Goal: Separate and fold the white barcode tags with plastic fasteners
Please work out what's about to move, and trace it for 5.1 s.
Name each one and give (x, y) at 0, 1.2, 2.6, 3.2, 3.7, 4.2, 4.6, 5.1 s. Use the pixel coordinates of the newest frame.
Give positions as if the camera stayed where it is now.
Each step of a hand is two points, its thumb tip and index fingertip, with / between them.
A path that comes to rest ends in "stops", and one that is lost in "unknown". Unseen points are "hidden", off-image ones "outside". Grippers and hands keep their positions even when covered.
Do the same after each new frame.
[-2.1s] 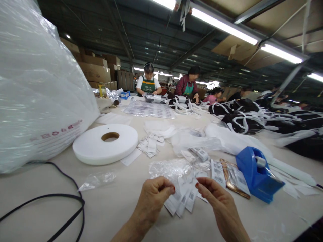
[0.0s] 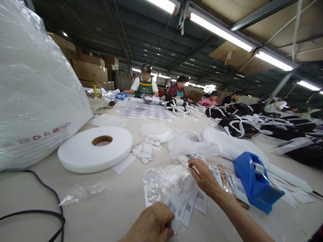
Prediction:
white barcode tag with plastic fastener: (185, 191) (187, 200) (181, 211) (195, 239) outside outside outside outside
small clear plastic bag: hidden (179, 231) outside outside outside outside outside outside
right hand: (193, 169)/(188, 169) (195, 170)/(194, 175) (210, 154)/(212, 157) (210, 214)/(196, 201) outside/(193, 233) outside/(189, 240) outside/(188, 235) outside/(196, 215)

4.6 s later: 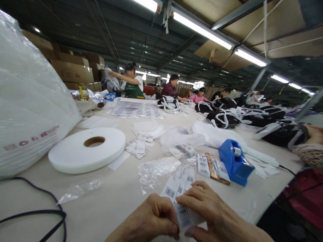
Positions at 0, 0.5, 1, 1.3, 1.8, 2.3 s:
white barcode tag with plastic fastener: (188, 215) (189, 209) (189, 197) (192, 199) (228, 199) (221, 200)
small clear plastic bag: (184, 233) (183, 229) (182, 222) (184, 225) (189, 224) (190, 225)
left hand: (183, 237)/(184, 237) (181, 226)/(179, 226) (183, 213)/(180, 217) (184, 217)/(179, 219) (185, 226)/(184, 229) (184, 229)/(182, 231)
right hand: (194, 231)/(178, 208) (196, 214)/(184, 191) unknown

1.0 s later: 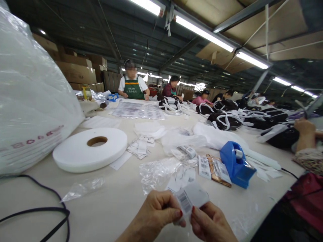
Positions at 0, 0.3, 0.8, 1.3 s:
white barcode tag with plastic fastener: (191, 198) (194, 200) (230, 200) (223, 201)
small clear plastic bag: (184, 222) (186, 226) (191, 224) (191, 227)
left hand: (185, 213)/(182, 218) (186, 218)/(181, 220) (187, 227)/(186, 230) (186, 230)/(184, 232)

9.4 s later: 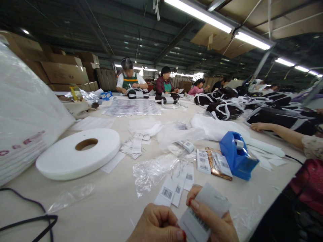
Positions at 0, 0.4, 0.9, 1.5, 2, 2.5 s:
white barcode tag with plastic fastener: (204, 214) (202, 214) (194, 205) (196, 204) (195, 205) (197, 207)
left hand: (186, 235)/(183, 234) (187, 238)/(189, 236) (186, 224)/(183, 231) (187, 233)/(182, 233) (185, 226)/(179, 228) (185, 224)/(180, 228)
right hand: (194, 200)/(194, 203) (191, 201)/(190, 204) (183, 217)/(181, 207) (185, 213)/(186, 215) (184, 214)/(185, 217) (186, 216)/(186, 219)

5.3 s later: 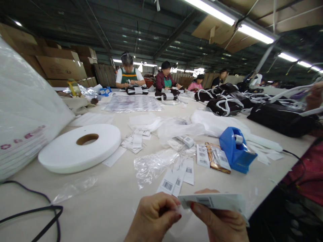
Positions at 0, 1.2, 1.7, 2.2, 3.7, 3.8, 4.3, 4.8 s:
white barcode tag with plastic fastener: (211, 201) (200, 195) (201, 198) (202, 205) (201, 207) (199, 207) (197, 206) (192, 204)
small clear plastic bag: (184, 216) (185, 219) (183, 220) (182, 226) (184, 227) (183, 227) (184, 226) (180, 222)
left hand: (181, 215)/(180, 218) (185, 212)/(178, 209) (182, 200)/(180, 209) (183, 206)/(178, 213) (184, 211)/(181, 216) (184, 210)/(181, 214) (186, 221)/(180, 209) (183, 214)/(173, 203)
right hand: (193, 205)/(195, 199) (188, 201)/(189, 205) (190, 205)/(187, 189) (192, 195)/(189, 194) (185, 203)/(182, 204) (184, 202)/(182, 203) (183, 197)/(184, 197) (185, 196)/(183, 189)

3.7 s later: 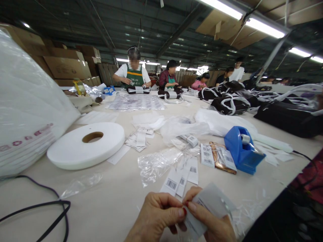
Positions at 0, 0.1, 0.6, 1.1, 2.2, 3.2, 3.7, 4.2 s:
white barcode tag with plastic fastener: (207, 208) (205, 207) (202, 207) (197, 204) (202, 210) (199, 206) (200, 210) (198, 211)
small clear plastic bag: (189, 227) (188, 227) (190, 227) (185, 222) (188, 225) (187, 216) (188, 222) (187, 221)
left hand: (189, 211)/(186, 215) (189, 210)/(186, 214) (192, 221)/(185, 209) (188, 214)/(177, 202) (184, 208)/(180, 203) (183, 208)/(183, 196) (187, 217)/(178, 211) (190, 226)/(182, 211)
right hand: (190, 203)/(187, 204) (189, 202)/(187, 202) (188, 196)/(188, 196) (190, 196)/(188, 189) (196, 196)/(197, 201) (195, 193)/(193, 200) (196, 195)/(195, 206) (194, 195)/(190, 202)

